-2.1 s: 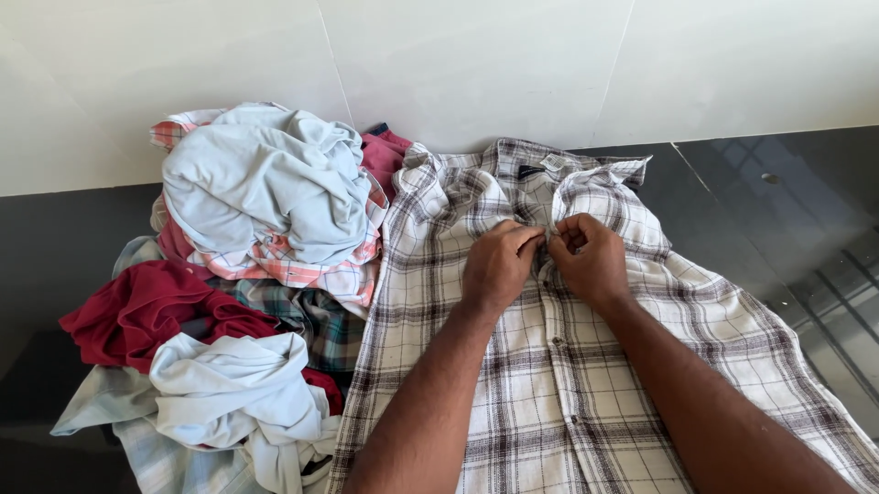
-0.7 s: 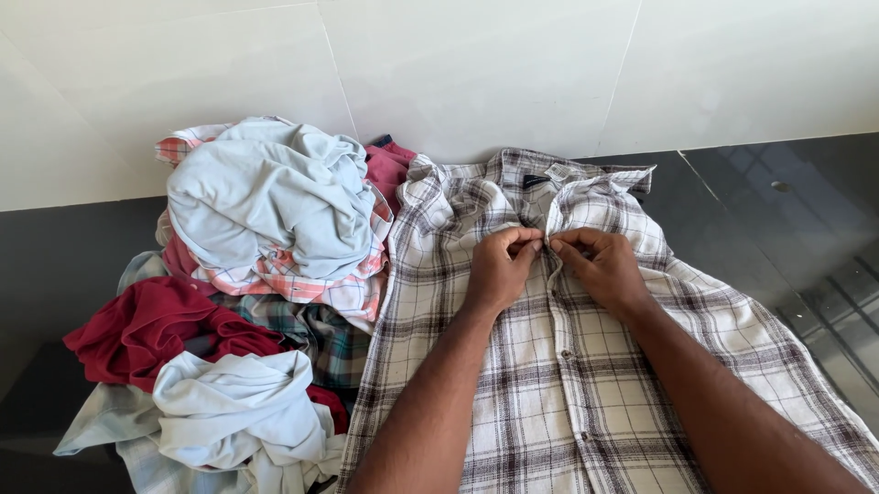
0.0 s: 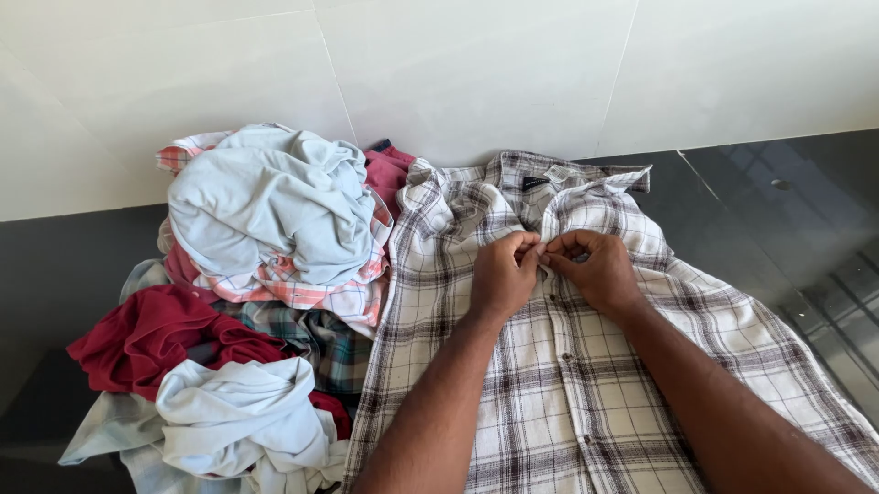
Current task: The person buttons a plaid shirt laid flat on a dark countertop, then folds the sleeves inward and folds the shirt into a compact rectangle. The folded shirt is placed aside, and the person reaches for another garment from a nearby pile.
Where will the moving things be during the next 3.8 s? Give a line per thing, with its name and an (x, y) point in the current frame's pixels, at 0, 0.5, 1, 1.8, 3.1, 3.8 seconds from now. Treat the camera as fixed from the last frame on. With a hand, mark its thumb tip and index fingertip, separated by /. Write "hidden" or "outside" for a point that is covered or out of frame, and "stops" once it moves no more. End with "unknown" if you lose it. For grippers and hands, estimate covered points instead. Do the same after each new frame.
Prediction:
left hand: (543, 247)/(540, 240) (535, 244)/(526, 223) (535, 243)/(532, 230) (453, 236)/(423, 204) (522, 263)/(481, 251) (505, 263)/(487, 254)
right hand: (546, 259)/(550, 252) (541, 252)/(548, 249) (546, 250)/(549, 249) (648, 226)/(671, 226) (593, 221)/(599, 221) (537, 257)/(576, 233)

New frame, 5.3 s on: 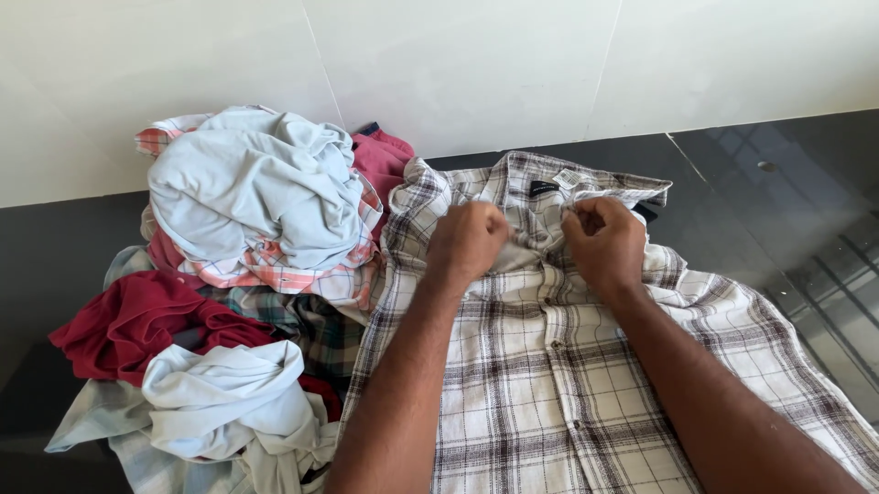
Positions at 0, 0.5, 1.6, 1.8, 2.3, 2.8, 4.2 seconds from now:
left hand: (513, 233)/(506, 234) (516, 196)/(512, 193) (528, 218)/(532, 210) (530, 219)/(533, 212) (535, 225)/(535, 207) (528, 223)/(518, 210) (518, 236)/(517, 221)
right hand: (570, 219)/(574, 218) (569, 203)/(576, 204) (555, 215)/(548, 217) (546, 222)/(543, 219) (541, 231)/(543, 224) (539, 227)/(542, 226) (559, 212)/(562, 220)

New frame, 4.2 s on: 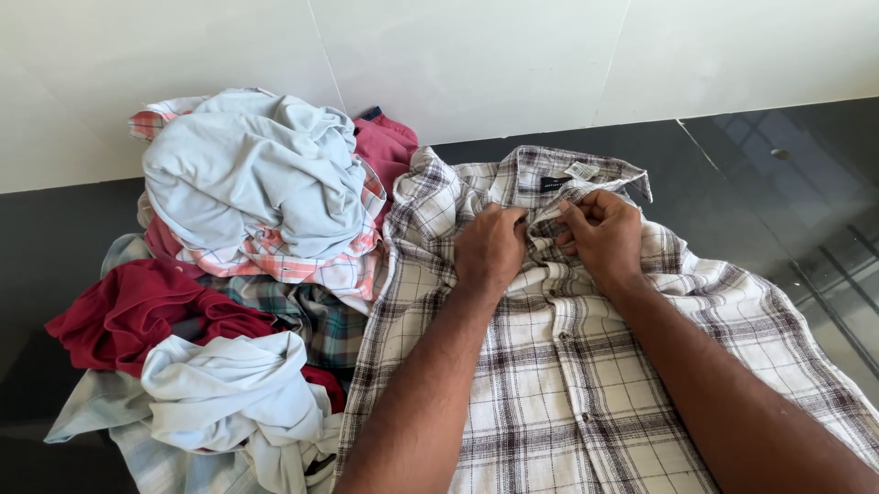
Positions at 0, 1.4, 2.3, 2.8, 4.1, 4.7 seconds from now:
left hand: (522, 229)/(521, 214) (547, 212)/(545, 197) (545, 214)/(546, 200) (544, 210)/(543, 198) (533, 200)/(535, 191) (514, 191)/(516, 187)
right hand: (565, 205)/(568, 213) (559, 203)/(558, 206) (559, 200)/(556, 203) (556, 200)/(562, 204) (567, 194)/(559, 203) (540, 231)/(560, 240)

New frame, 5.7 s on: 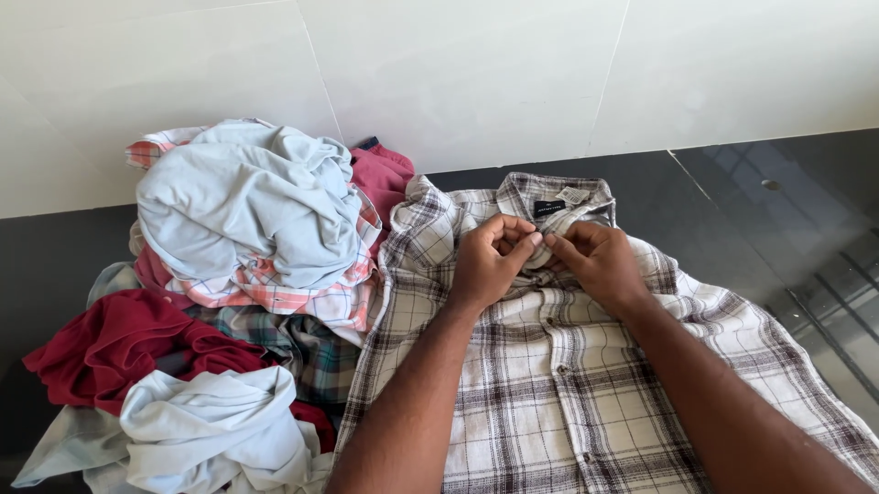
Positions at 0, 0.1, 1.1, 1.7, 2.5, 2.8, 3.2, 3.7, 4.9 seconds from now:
left hand: (537, 239)/(531, 232) (536, 235)/(532, 231) (545, 235)/(546, 228) (538, 233)/(538, 226) (548, 247)/(546, 234) (542, 242)/(540, 232) (537, 235)/(538, 227) (544, 250)/(543, 239) (524, 239)/(497, 249)
right hand: (550, 241)/(551, 258) (560, 240)/(561, 244) (558, 234)/(567, 238) (553, 241)/(559, 238) (554, 247)/(557, 245) (547, 250)/(550, 246) (548, 247)/(551, 244) (571, 212)/(563, 234) (571, 282)/(590, 292)

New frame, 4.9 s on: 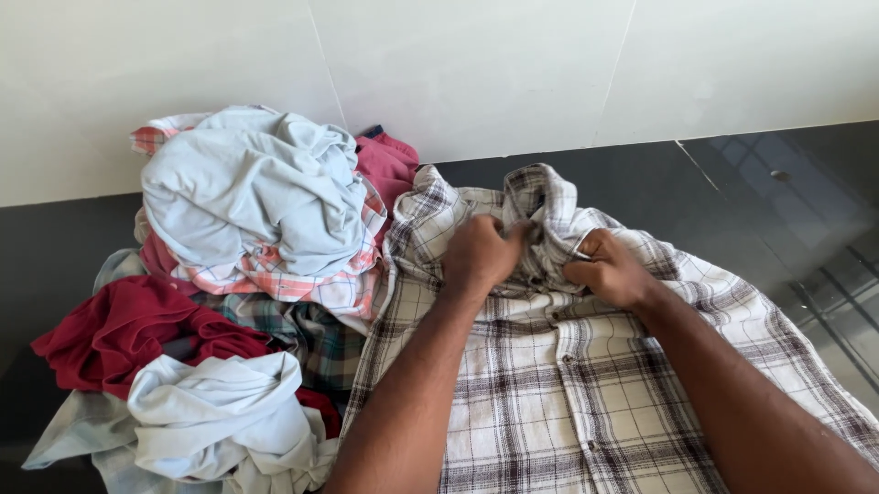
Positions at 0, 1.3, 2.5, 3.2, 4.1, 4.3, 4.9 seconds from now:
left hand: (528, 228)/(499, 238) (512, 214)/(514, 194) (530, 229)/(525, 226) (551, 242)/(542, 229) (528, 222)/(528, 225) stops
right hand: (575, 272)/(594, 282) (592, 202)/(595, 200) (551, 227)/(554, 218) (557, 227)/(566, 230) (547, 235)/(548, 237) stops

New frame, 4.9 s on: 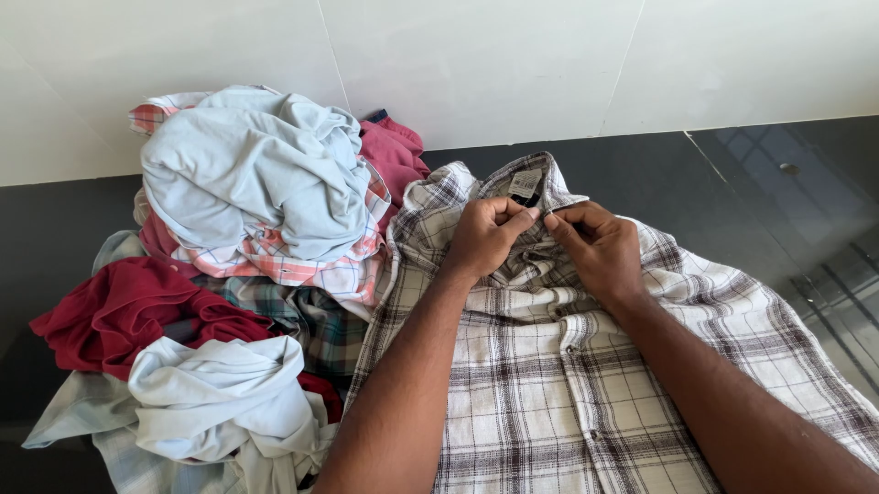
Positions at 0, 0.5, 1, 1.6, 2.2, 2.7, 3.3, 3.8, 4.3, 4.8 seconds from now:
left hand: (534, 213)/(532, 223) (531, 214)/(530, 221) (536, 218)/(537, 225) (536, 217)/(540, 224) (545, 214)/(543, 209) (553, 216)/(543, 209) (549, 220)/(536, 208) (544, 220)/(536, 214) (539, 217)/(535, 209) (536, 213)/(545, 216)
right hand: (551, 223)/(550, 227) (553, 224)/(547, 227) (549, 227)/(553, 225) (546, 229)/(552, 221) (550, 223)/(559, 210) (554, 220)/(565, 211) (553, 227)/(560, 208) (552, 227)/(555, 216) (547, 225)/(549, 217) (548, 227)/(550, 221)

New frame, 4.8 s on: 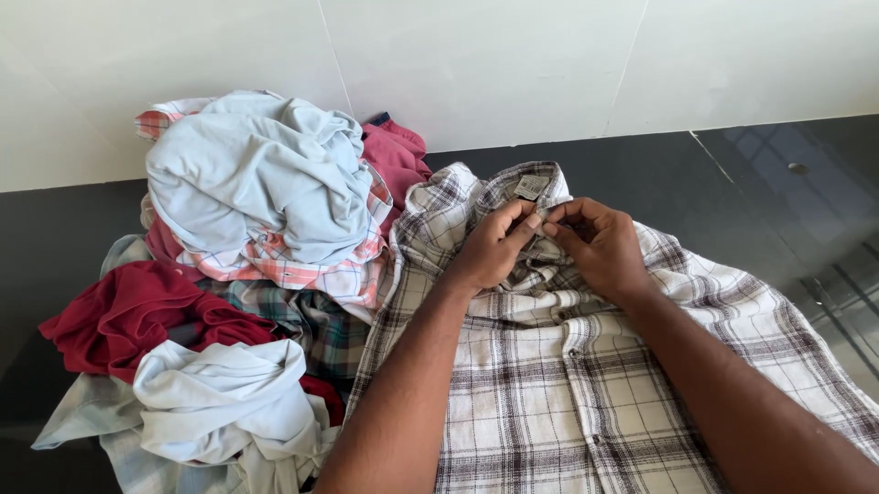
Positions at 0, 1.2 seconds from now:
left hand: (537, 216)/(547, 218) (502, 217)/(476, 183)
right hand: (550, 229)/(552, 223) (575, 256)/(572, 251)

